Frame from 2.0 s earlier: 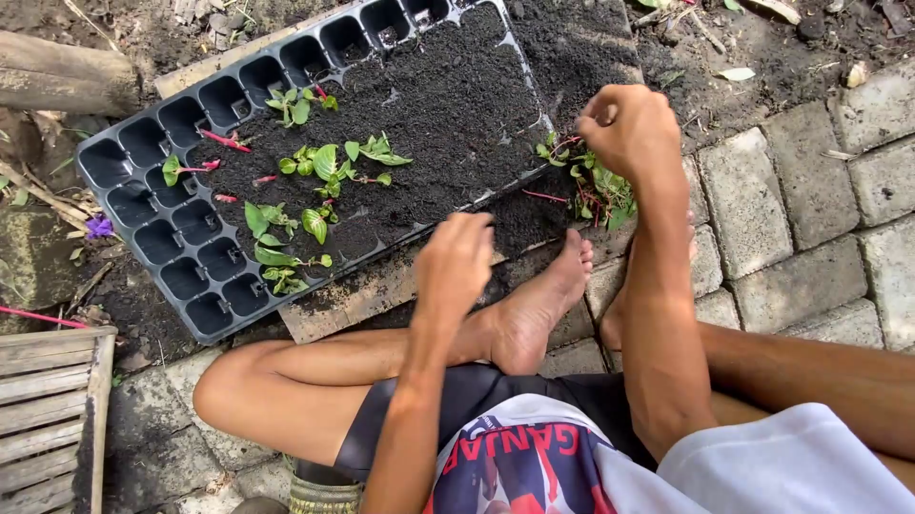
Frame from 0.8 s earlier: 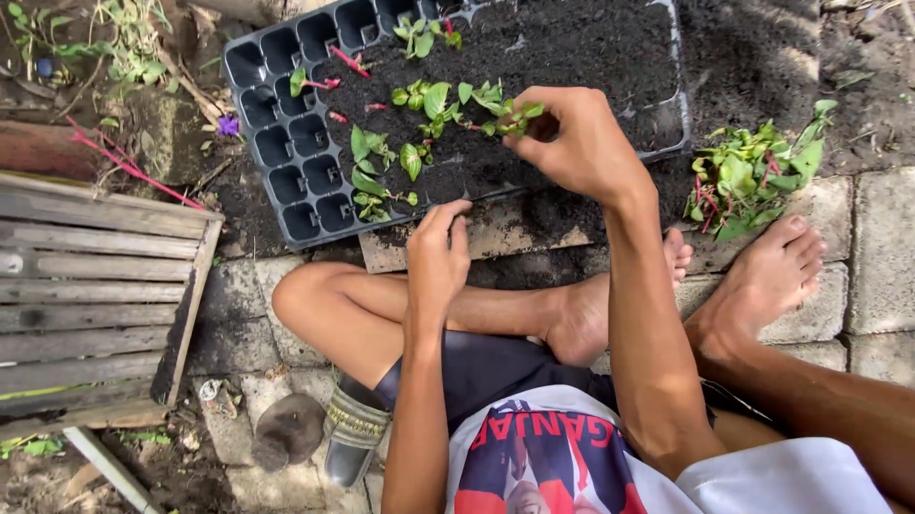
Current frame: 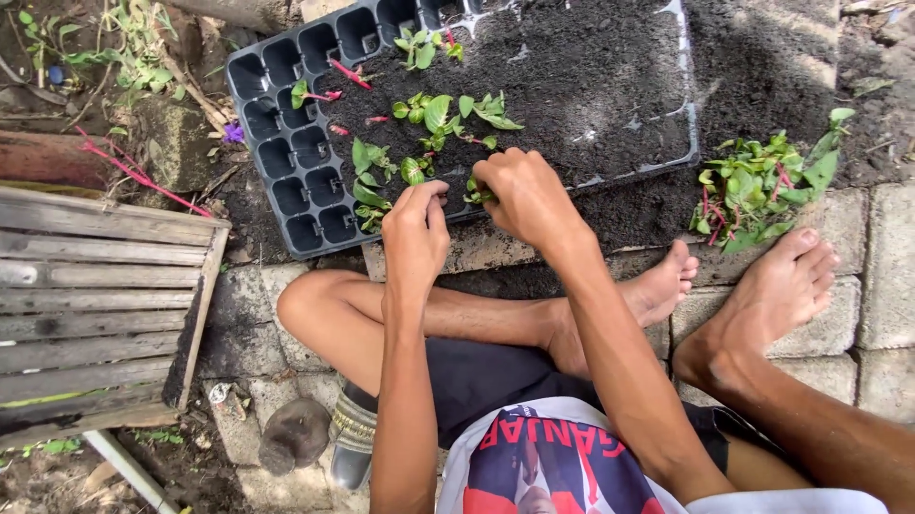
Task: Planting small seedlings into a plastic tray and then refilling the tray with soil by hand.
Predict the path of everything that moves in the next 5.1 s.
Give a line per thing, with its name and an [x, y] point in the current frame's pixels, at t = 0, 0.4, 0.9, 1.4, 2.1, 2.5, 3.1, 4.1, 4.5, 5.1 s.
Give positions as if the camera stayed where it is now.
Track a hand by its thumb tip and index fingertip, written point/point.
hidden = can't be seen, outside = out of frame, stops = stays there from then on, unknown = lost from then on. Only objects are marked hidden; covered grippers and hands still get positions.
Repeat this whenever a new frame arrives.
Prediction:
small seedling with thin red stem: [476, 190] [461, 198] [490, 171] [482, 190] [481, 194] [479, 186] stops
seedling with glossy yellow-green leaves: hidden hidden hidden hidden hidden hidden hidden [628, 78] [563, 32] [541, 32]
tiny red stem cutting: hidden hidden hidden hidden hidden hidden hidden [546, 162] [500, 36] [505, 34]
left hand: [428, 199]/[446, 186] [442, 198]/[460, 181] [464, 193]/[472, 169] [480, 204]/[481, 171] [479, 210]/[483, 184] [601, 215]/[618, 201] [679, 206]/[694, 199] [541, 182]/[543, 144] [479, 54]/[509, 20] [503, 41]/[506, 29]
right hand: [492, 202]/[484, 187] [484, 198]/[479, 187] [497, 177]/[494, 170] [492, 192]/[496, 188] [495, 200]/[487, 179] [643, 194]/[638, 171] [724, 198]/[729, 193] [617, 102]/[631, 75] [562, 44]/[566, 16] [554, 35]/[550, 14]

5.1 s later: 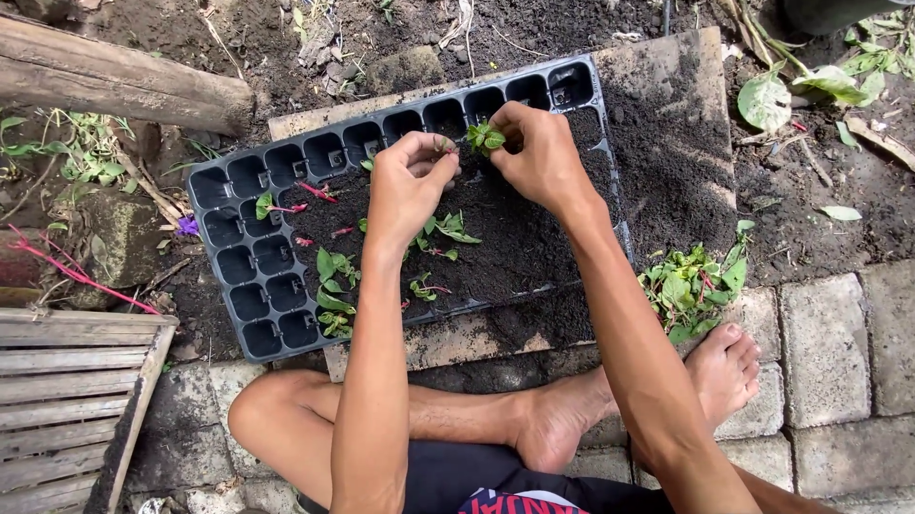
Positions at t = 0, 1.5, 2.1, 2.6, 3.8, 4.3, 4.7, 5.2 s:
small leafy green seedling: hidden hidden hidden hidden [590, 240] [534, 223] [540, 206] [518, 162]
small sprig with pink stem: hidden hidden hidden hidden hidden hidden [520, 222] [451, 173]
left hand: [449, 157]/[452, 147] [454, 148]/[457, 146] [652, 278]/[642, 275] [672, 292]/[664, 280] [576, 256]/[571, 251] [534, 240]/[528, 209] [516, 235]/[516, 226] [457, 187]/[452, 166]
right hand: [496, 150]/[491, 134] [493, 150]/[484, 128] [718, 249]/[724, 233] [712, 279]/[718, 266] [603, 269]/[594, 259] [540, 245]/[535, 230] [534, 220]/[530, 211] [527, 178]/[520, 160]

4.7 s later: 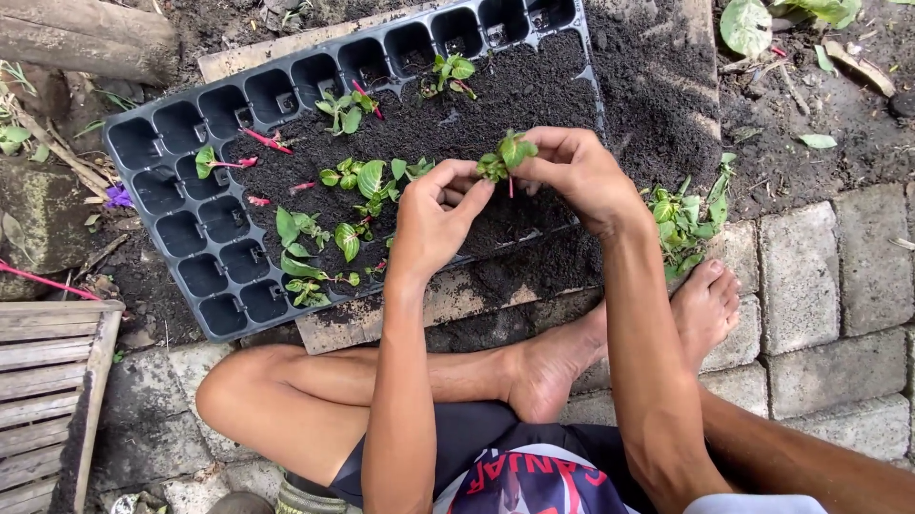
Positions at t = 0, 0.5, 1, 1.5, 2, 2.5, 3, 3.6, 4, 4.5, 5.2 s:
small leafy green seedling: [513, 150] [487, 104] [482, 112] [475, 124] [479, 116] stops
small sprig with pink stem: [492, 170] [413, 117] [434, 133] [451, 131] [455, 131] [455, 131] [455, 131] [455, 131] [455, 131] [455, 131] hidden
branching seedling with pale green leaves: hidden hidden hidden hidden hidden hidden [637, 188] [571, 196] [551, 202] [433, 184] [451, 139]
seedling with veined green leaves: hidden hidden hidden hidden hidden [669, 202] [683, 178] [680, 144] [658, 146] [593, 148] [513, 142]
left hand: [489, 184]/[488, 174] [421, 131]/[414, 106] [435, 137]/[440, 119] [446, 148]/[458, 116] [617, 225]/[624, 210] [657, 232]/[646, 229] [634, 217]/[632, 211] [565, 210]/[559, 202] [549, 221]/[529, 187] [453, 198]/[419, 171] [449, 172]/[443, 127]
right hand: [508, 166]/[503, 156] [498, 119]/[489, 99] [494, 128]/[485, 107] [493, 144]/[488, 122] [667, 216]/[679, 206] [677, 220]/[681, 206] [698, 198]/[692, 185] [683, 148]/[685, 145] [656, 158]/[657, 143] [577, 170]/[589, 143] [518, 159]/[514, 142]

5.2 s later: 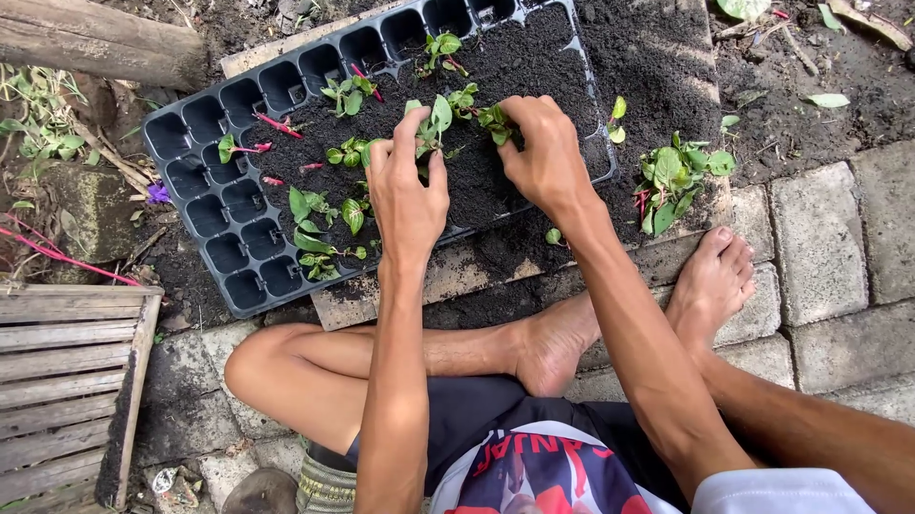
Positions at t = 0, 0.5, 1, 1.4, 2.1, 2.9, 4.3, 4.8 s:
branching seedling with pale green leaves: [433, 123] [434, 127] [444, 134] [431, 120] [428, 129] [429, 134] [424, 148] [424, 148]
left hand: [435, 156]/[424, 111] [441, 160]/[432, 116] [440, 161]/[437, 121] [443, 167]/[427, 125] [439, 172]/[424, 136] [441, 176]/[425, 140] [425, 176]/[402, 146] [433, 181]/[421, 151]
right hand: [501, 139]/[495, 122] [499, 140]/[492, 123] [502, 148]/[505, 139] [478, 144]/[468, 123] [490, 142]/[480, 128] [480, 150]/[469, 134] [495, 216]/[502, 208] [591, 233]/[592, 217]

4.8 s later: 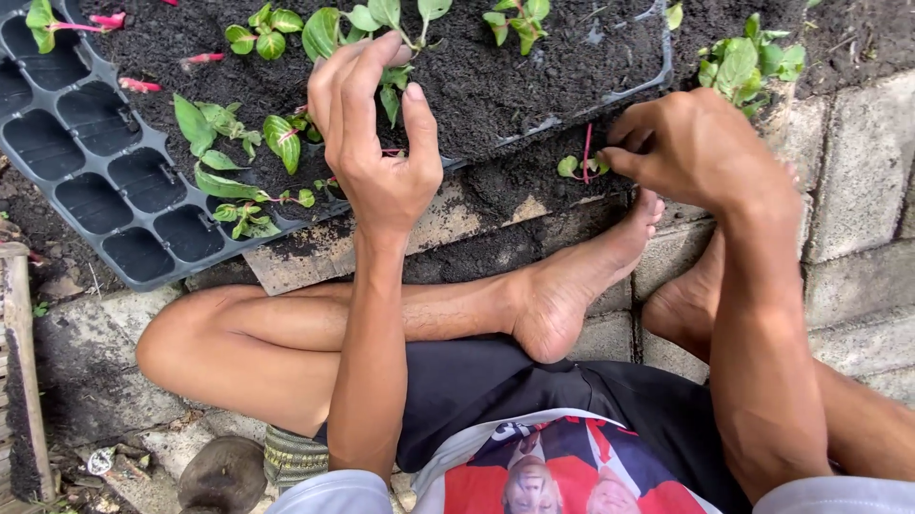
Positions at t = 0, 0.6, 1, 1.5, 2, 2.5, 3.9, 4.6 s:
branching seedling with pale green leaves: [399, 34] [389, 14] stops
round-leaved sprig with straight red stem: [583, 164] [566, 175] [553, 182] [496, 179] [409, 100] [460, 112] hidden [533, 137]
sprig with two yellow-green leaves: [673, 13] [673, 13] [673, 13] outside [610, 54] [511, 99] [490, 121] [564, 101]
left hand: [417, 92]/[398, 39] [549, 188]/[603, 173] [531, 189]/[565, 164] [511, 190]/[522, 172] [417, 112]/[394, 57] [449, 118]/[454, 88] [450, 138]/[459, 130] [497, 153]/[511, 140]
right hand: [621, 164]/[621, 141] [576, 200]/[578, 187] [641, 145]/[629, 125] [682, 8]/outside [586, 64]/[603, 2] [523, 107]/[510, 75] [533, 113]/[526, 99] [768, 69]/[760, 49]

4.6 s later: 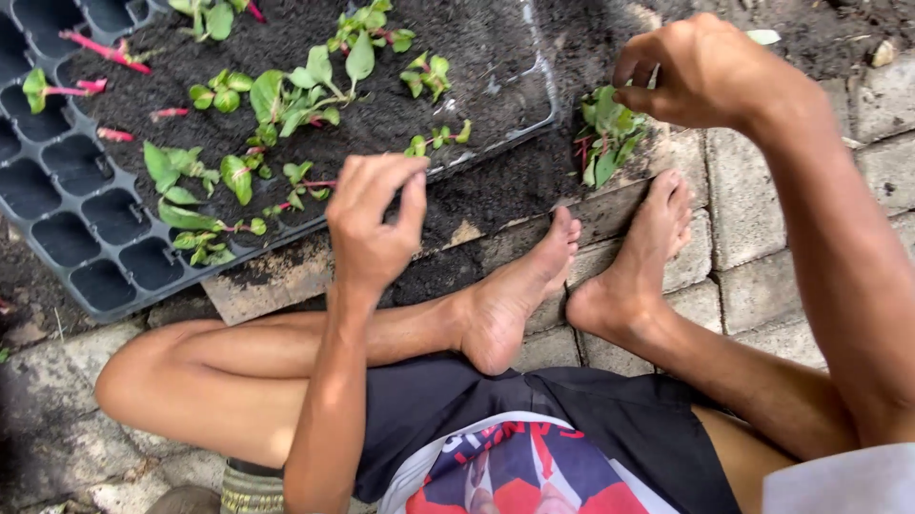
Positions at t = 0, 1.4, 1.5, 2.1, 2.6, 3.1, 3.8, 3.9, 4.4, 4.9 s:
bushy bright green seedling: hidden [519, 101] [520, 104] [474, 108] [457, 123] [468, 103] [424, 44] outside outside outside
seedling with dull green oval leaves: hidden [597, 39] [595, 38] [577, 54] [584, 62] [559, 61] [503, 60] outside outside outside
left hand: [418, 176]/[425, 163] [526, 134]/[507, 76] [525, 136]/[506, 80] [499, 144]/[463, 76] [468, 139]/[458, 98] [485, 134]/[458, 43] [422, 78]/outside [409, 20]/outside outside outside
right hand: [635, 101]/[627, 88] [633, 46]/[627, 28] [622, 45]/[618, 24] [585, 69]/[559, 49] [562, 72]/[566, 72] [527, 117]/[520, 98] [551, 71]/[526, 76] [539, 17]/[518, 10] outside outside

